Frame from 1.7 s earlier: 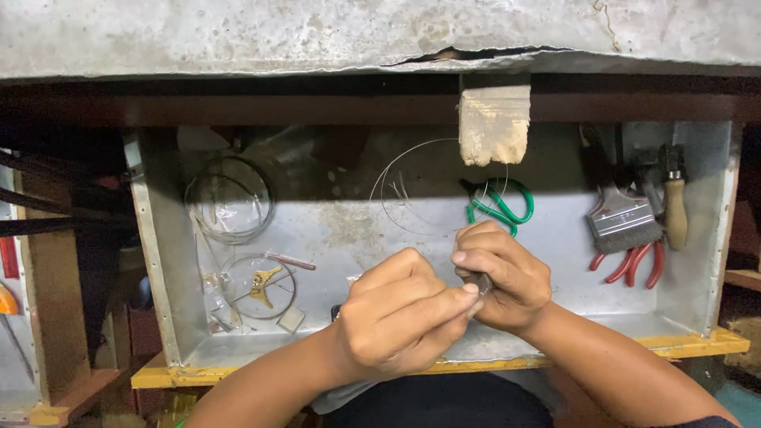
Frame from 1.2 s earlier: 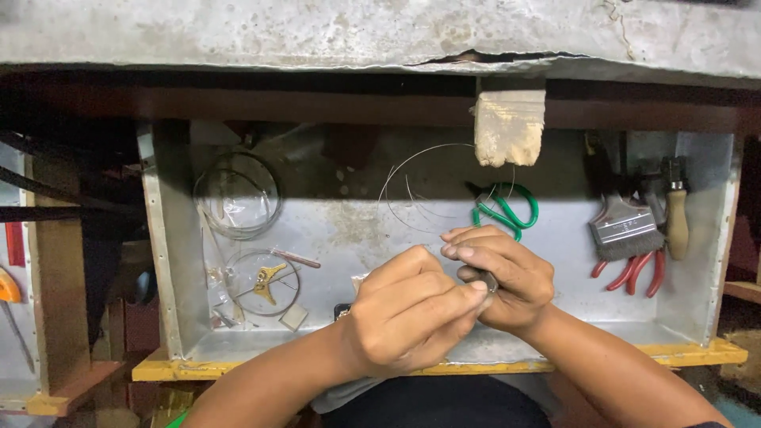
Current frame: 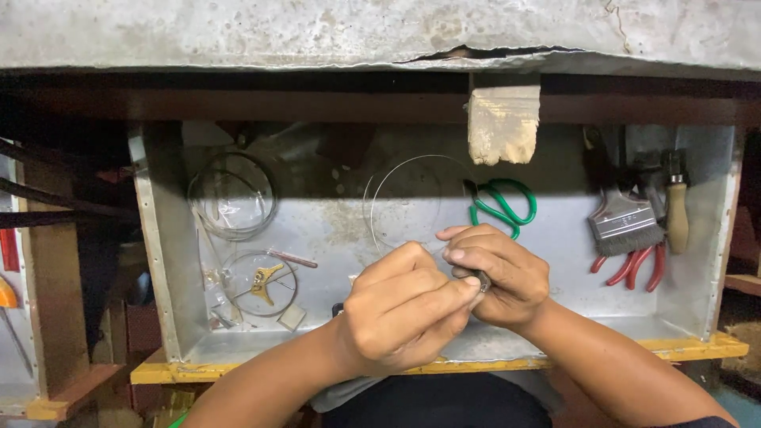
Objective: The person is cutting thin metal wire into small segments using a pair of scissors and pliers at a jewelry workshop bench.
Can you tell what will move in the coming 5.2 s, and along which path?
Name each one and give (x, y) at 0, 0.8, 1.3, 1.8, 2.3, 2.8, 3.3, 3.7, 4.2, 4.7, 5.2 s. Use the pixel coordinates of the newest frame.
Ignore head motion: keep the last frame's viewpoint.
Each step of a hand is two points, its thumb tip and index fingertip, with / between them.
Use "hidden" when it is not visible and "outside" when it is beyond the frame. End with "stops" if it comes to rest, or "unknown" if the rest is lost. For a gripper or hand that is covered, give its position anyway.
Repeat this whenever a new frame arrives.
thin silver wire loop: (419, 208) (417, 220) (421, 194) (390, 185) (388, 177) (415, 186) (416, 187) (418, 188) (421, 189) (429, 194) (425, 205)
green-handled scissors: (502, 204) (502, 204) (502, 204) (502, 204) (512, 215) (508, 278) (505, 275) (505, 275) (503, 278) (497, 279) (488, 278)
dark metal pliers: (478, 281) (486, 322) (510, 266) (590, 165) (609, 172) stops
left hand: (473, 290)/(475, 284) (450, 289)/(479, 313) (465, 282)/(471, 274) (435, 229)/(434, 225) (429, 217)/(428, 215) (448, 234)/(458, 232) (447, 236)/(457, 233) (446, 237)/(457, 235) (447, 240)/(460, 237) (461, 245)/(460, 239) (459, 239)/(462, 251)
right hand: (459, 285)/(451, 257) (473, 291)/(454, 312) (489, 255)/(481, 243) (552, 185)/(574, 175) (494, 234)/(492, 199) (435, 274)/(461, 273) (437, 267)/(462, 271) (437, 262)/(460, 270) (438, 263)/(464, 273) (441, 261)/(476, 277) (443, 264)/(472, 276)

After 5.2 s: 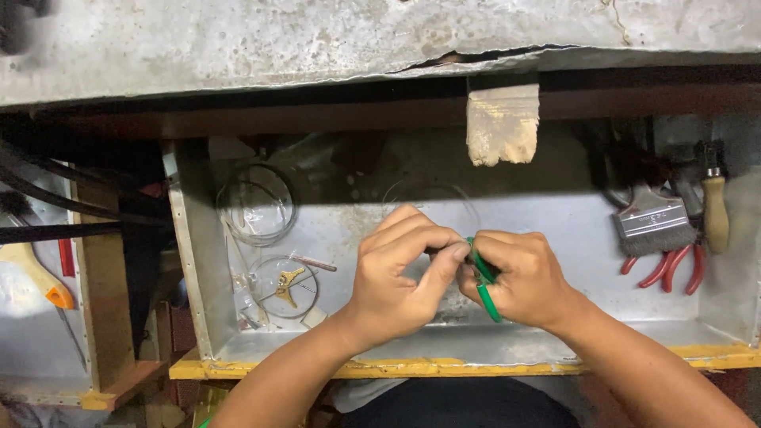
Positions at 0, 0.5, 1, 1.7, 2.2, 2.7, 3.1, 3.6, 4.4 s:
thin silver wire loop: (430, 208) (413, 204) (419, 209) (417, 202) (425, 200) (426, 200) (427, 205) (432, 211) (439, 225)
green-handled scissors: (483, 279) (519, 202) (521, 195) stops
dark metal pliers: (611, 172) (611, 172) (623, 160) (475, 265) (465, 253) (457, 255) (456, 259) (460, 266) (472, 330)
left hand: (465, 241)/(468, 253) (457, 265)/(457, 265) (451, 254)/(449, 247) (445, 250)/(448, 246) (460, 281)/(465, 263) (458, 283)/(466, 265) (459, 285)/(465, 269) (464, 292)/(470, 277) (477, 336)/(492, 330)
right hand: (458, 266)/(489, 278) (522, 201)/(543, 180) (630, 182)/(642, 184) (490, 270)/(493, 245) (473, 255)/(467, 246) (488, 245)/(468, 244) (490, 248)/(465, 245) (488, 260)/(467, 259) (490, 303)/(489, 326)

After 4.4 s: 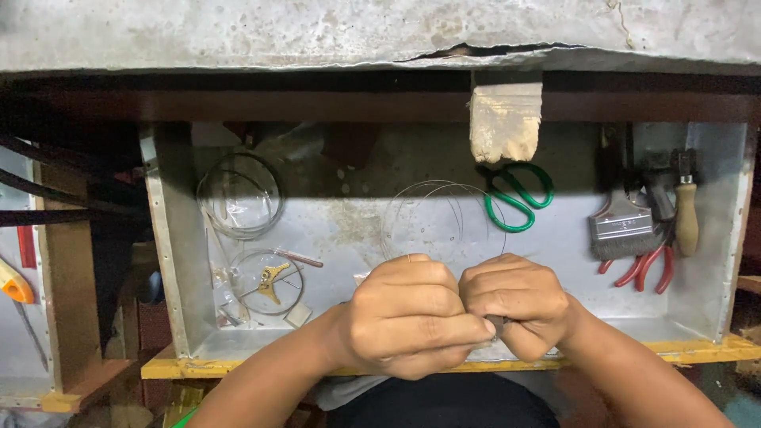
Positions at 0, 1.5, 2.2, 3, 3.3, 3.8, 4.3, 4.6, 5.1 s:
thin silver wire loop: (440, 220) (417, 211) (420, 208) (416, 214) (420, 217) (413, 228) (426, 221) (418, 213) (423, 217)
dark metal pliers: (496, 325) (485, 277) (486, 288) (484, 289) (489, 298) (497, 325) (501, 322) (493, 302) (487, 294)
left hand: (477, 333)/(491, 327) (468, 296)/(464, 290) (473, 299)/(474, 294) (473, 301)/(474, 298) (482, 307)/(480, 305) (468, 334)/(487, 324) (481, 328)/(494, 321) (483, 318)/(483, 307) (481, 308)/(480, 301)
right hand: (484, 300)/(482, 323) (469, 273)/(458, 254) (466, 294)/(460, 263) (472, 292)/(462, 263) (474, 309)/(468, 276) (481, 307)/(479, 318) (483, 319)/(465, 310) (480, 319)/(463, 271) (479, 276)/(469, 261)

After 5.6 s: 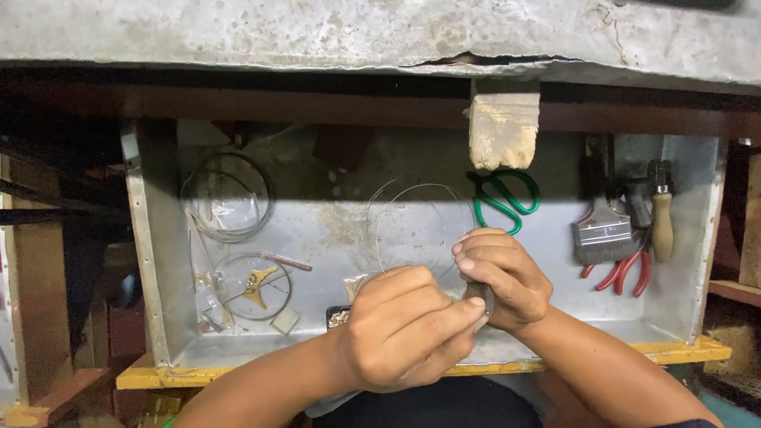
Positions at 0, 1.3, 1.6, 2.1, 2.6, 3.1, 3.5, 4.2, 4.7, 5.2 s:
dark metal pliers: (480, 295) (493, 326) (489, 314) (479, 298) (480, 298) (477, 292) stops
left hand: (475, 308)/(476, 303) (471, 334)/(483, 320) (478, 328)/(480, 321) (477, 313)/(474, 305) (475, 307)/(474, 303) (465, 307)/(471, 294) (466, 302)/(472, 293) (470, 305)/(470, 299) (466, 313)/(467, 299) (465, 302)/(466, 292)
right hand: (472, 274)/(463, 263) (474, 305)/(464, 318) (465, 320)/(451, 287) (459, 310)/(451, 273) (462, 305)/(453, 272) (456, 295)/(452, 265) (455, 295)/(453, 268) (466, 284)/(463, 257) (460, 297)/(461, 253) (452, 296)/(453, 260)

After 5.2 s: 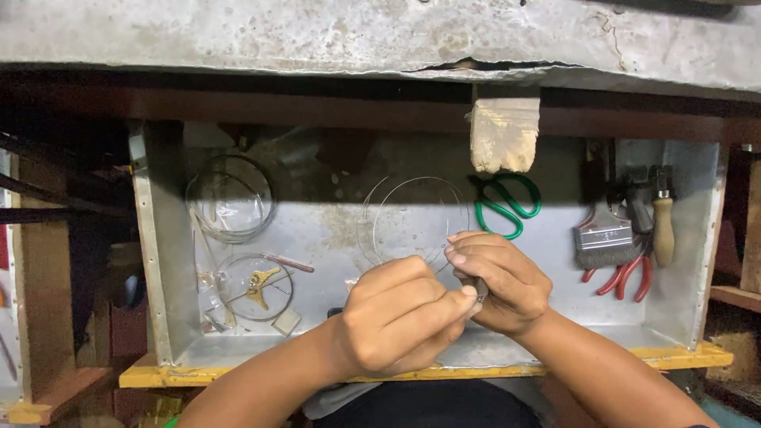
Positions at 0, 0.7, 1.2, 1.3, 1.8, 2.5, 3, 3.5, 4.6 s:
thin silver wire loop: (417, 220) (414, 222) (415, 224) (414, 225) (417, 227) (419, 194) (391, 195) (412, 194) (423, 196)
green-handled scissors: (507, 203) (507, 203) (507, 203) (507, 203) (507, 203) (507, 203) (501, 208) (484, 283) (478, 285)
dark metal pliers: (478, 288) (476, 291) (479, 297) (480, 301) (481, 327) (549, 195) (600, 182) stops
left hand: (467, 302)/(467, 293) (467, 304)/(471, 294) (470, 310)/(472, 299) (472, 312)/(475, 302) (459, 319)/(475, 320) (448, 270)/(456, 265) (430, 237)/(435, 232) (444, 240)/(457, 236) (451, 252)/(455, 247)
right hand: (453, 297)/(454, 262) (453, 301)/(453, 266) (459, 308)/(455, 274) (459, 310)/(456, 279) (468, 295)/(456, 315) (529, 186)/(525, 177) (501, 222)/(516, 196) (434, 282)/(459, 274) (437, 274)/(467, 277)

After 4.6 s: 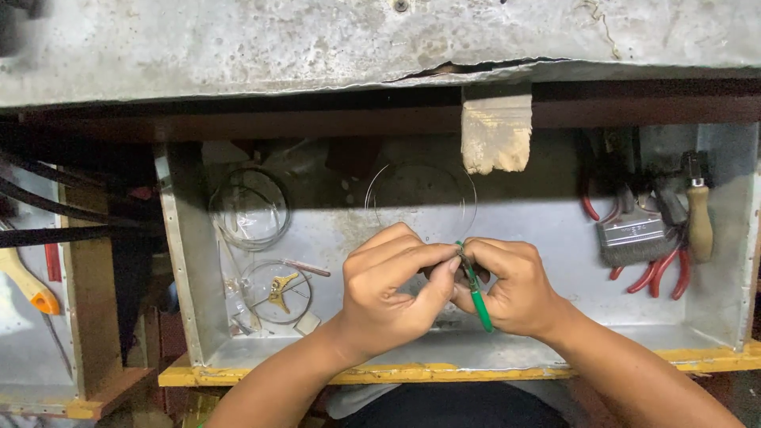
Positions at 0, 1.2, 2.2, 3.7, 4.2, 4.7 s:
thin silver wire loop: (421, 202) (427, 208) (411, 235) (418, 200) (416, 207) (417, 209)
green-handled scissors: (476, 290) (475, 290) (527, 201) stops
dark metal pliers: (604, 178) (604, 178) (615, 168) (472, 272) stops
left hand: (451, 256)/(454, 252) (450, 251)/(463, 263) (441, 262)/(444, 263) (451, 290)/(455, 269) stops
right hand: (446, 278)/(477, 279) (449, 270)/(482, 289) (618, 186)/(614, 151) (463, 260)/(451, 247) stops

